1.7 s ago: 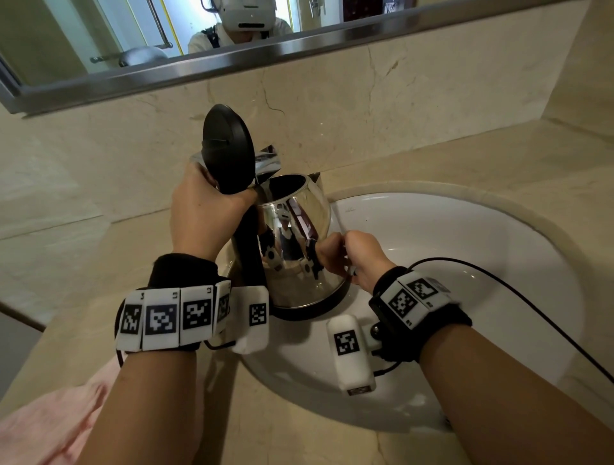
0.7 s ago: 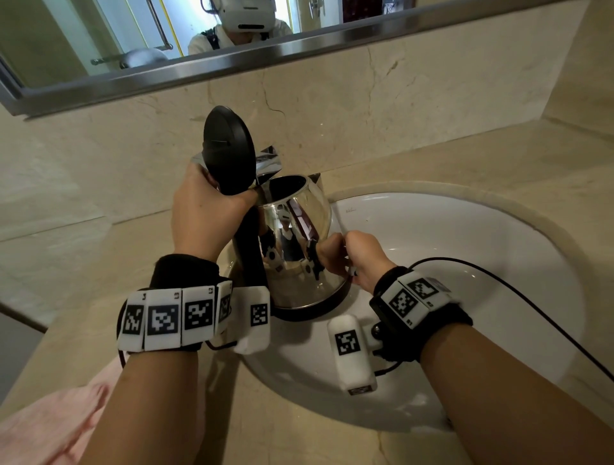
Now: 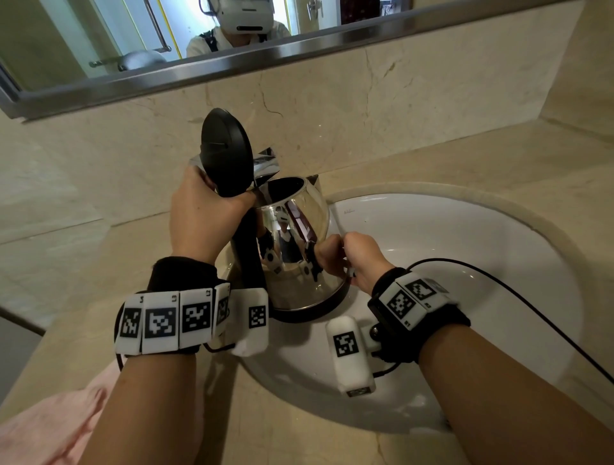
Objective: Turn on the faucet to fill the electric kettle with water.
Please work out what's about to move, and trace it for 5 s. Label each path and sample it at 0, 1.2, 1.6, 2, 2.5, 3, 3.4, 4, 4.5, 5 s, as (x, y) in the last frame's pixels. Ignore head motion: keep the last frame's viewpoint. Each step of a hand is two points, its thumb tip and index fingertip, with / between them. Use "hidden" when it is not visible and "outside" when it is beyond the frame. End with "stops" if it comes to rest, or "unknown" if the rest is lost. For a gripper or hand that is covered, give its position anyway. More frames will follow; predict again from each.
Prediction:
right hand: (344, 247)/(338, 247) (342, 245)/(336, 249) (339, 243)/(332, 246) (338, 248)/(329, 251) (335, 249)/(325, 249) (338, 245)/(330, 250) (340, 245)/(327, 247) (338, 238)/(326, 245) stops

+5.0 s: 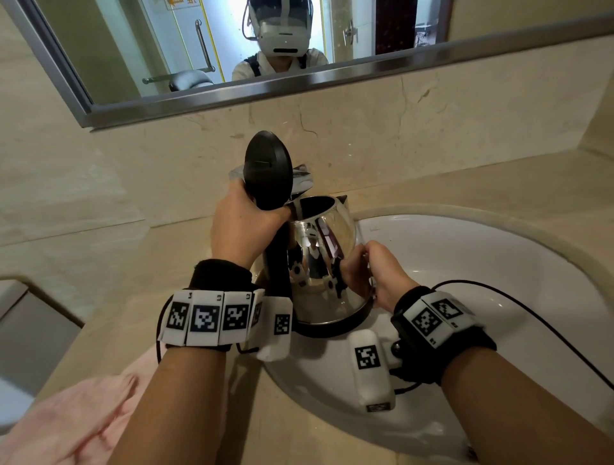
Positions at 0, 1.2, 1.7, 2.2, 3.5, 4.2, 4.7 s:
right hand: (362, 253)/(353, 262) (366, 246)/(350, 256) (368, 243)/(354, 248) (365, 242)/(347, 248) (361, 246)/(358, 249) (364, 246)/(350, 256) (367, 229)/(354, 235)

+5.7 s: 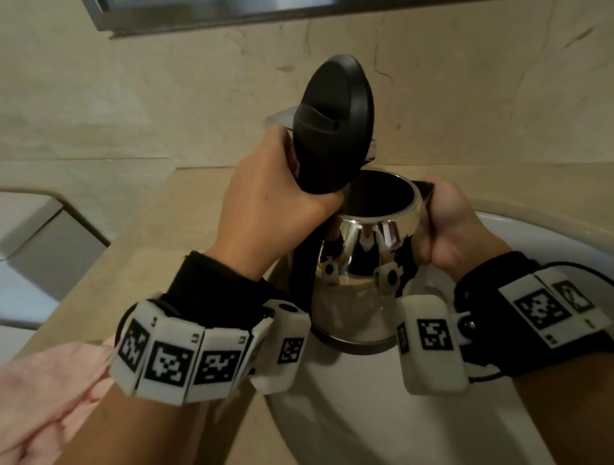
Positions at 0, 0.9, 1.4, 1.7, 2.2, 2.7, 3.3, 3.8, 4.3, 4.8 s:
left hand: (340, 187)/(312, 153) (336, 183)/(308, 150) (333, 184)/(310, 144) (335, 183)/(310, 135) (335, 185)/(311, 132) (336, 183)/(313, 138) (339, 184)/(314, 143) stops
right hand: (394, 185)/(379, 181) (413, 271)/(410, 270) (418, 281)/(424, 283) (419, 285)/(427, 286) (416, 286)/(416, 282) (413, 287)/(413, 286) (415, 286)/(411, 283) (411, 289)/(408, 283) (410, 288)/(409, 283) (406, 284)/(409, 281)

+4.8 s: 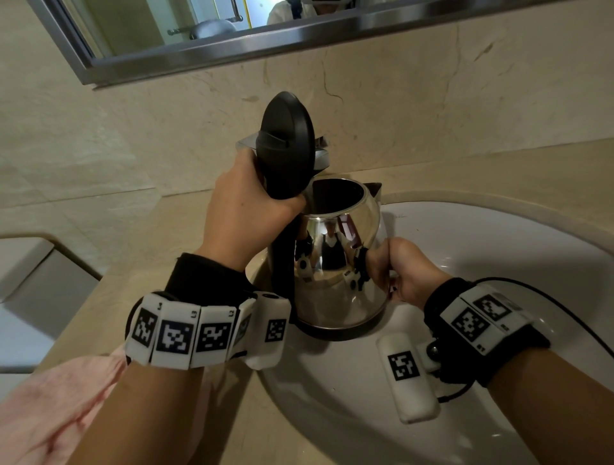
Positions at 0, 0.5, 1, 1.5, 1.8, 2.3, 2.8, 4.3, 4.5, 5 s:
left hand: (300, 192)/(278, 160) (301, 190)/(278, 162) (302, 191)/(278, 164) (306, 190)/(274, 173) (304, 192)/(274, 167) (302, 196)/(271, 175) (302, 199)/(272, 175) (305, 200)/(277, 168) (304, 201)/(277, 169) (307, 203)/(275, 181)
right hand: (375, 270)/(377, 266) (376, 270)/(374, 267) (380, 264)/(376, 265) (384, 262)/(385, 257) (387, 259)/(392, 263) (385, 234)/(387, 249) (385, 239)/(389, 252) (377, 228)/(371, 236) (375, 228)/(367, 237) (376, 229)/(356, 242)

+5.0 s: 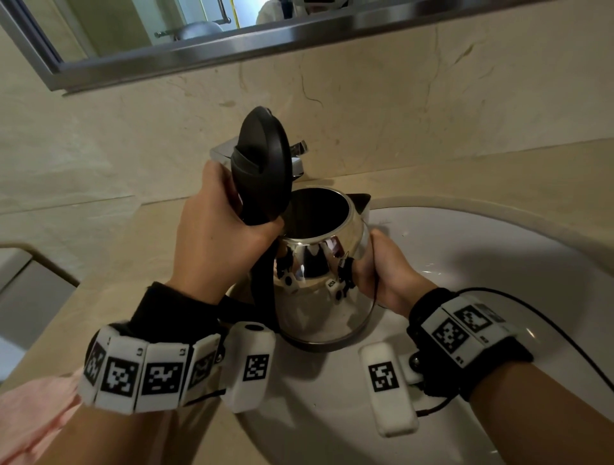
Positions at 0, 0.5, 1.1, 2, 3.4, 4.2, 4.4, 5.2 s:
right hand: (360, 236)/(339, 250) (362, 229)/(343, 252) (365, 230)/(352, 253) (362, 228)/(332, 247) (359, 230)/(329, 250) (364, 231)/(347, 252) (361, 230)/(333, 248) (364, 231)/(354, 256)

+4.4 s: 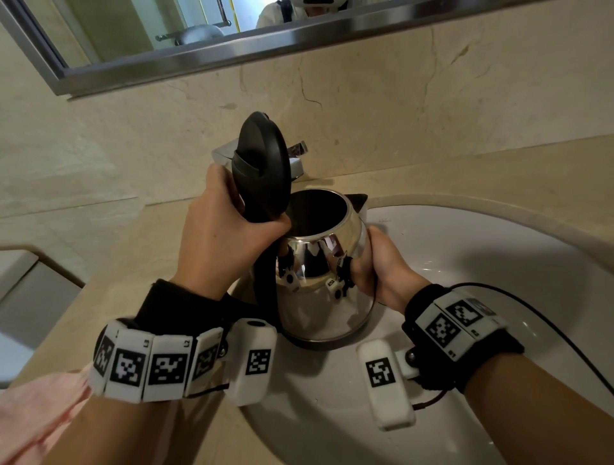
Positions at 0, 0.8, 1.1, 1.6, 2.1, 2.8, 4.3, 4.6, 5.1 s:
right hand: (360, 229)/(333, 247) (363, 229)/(354, 254) (359, 229)/(330, 246) (361, 230)/(335, 248) (361, 226)/(331, 239) (363, 229)/(341, 250) (366, 228)/(343, 248) (367, 227)/(347, 250) (366, 225)/(350, 252)

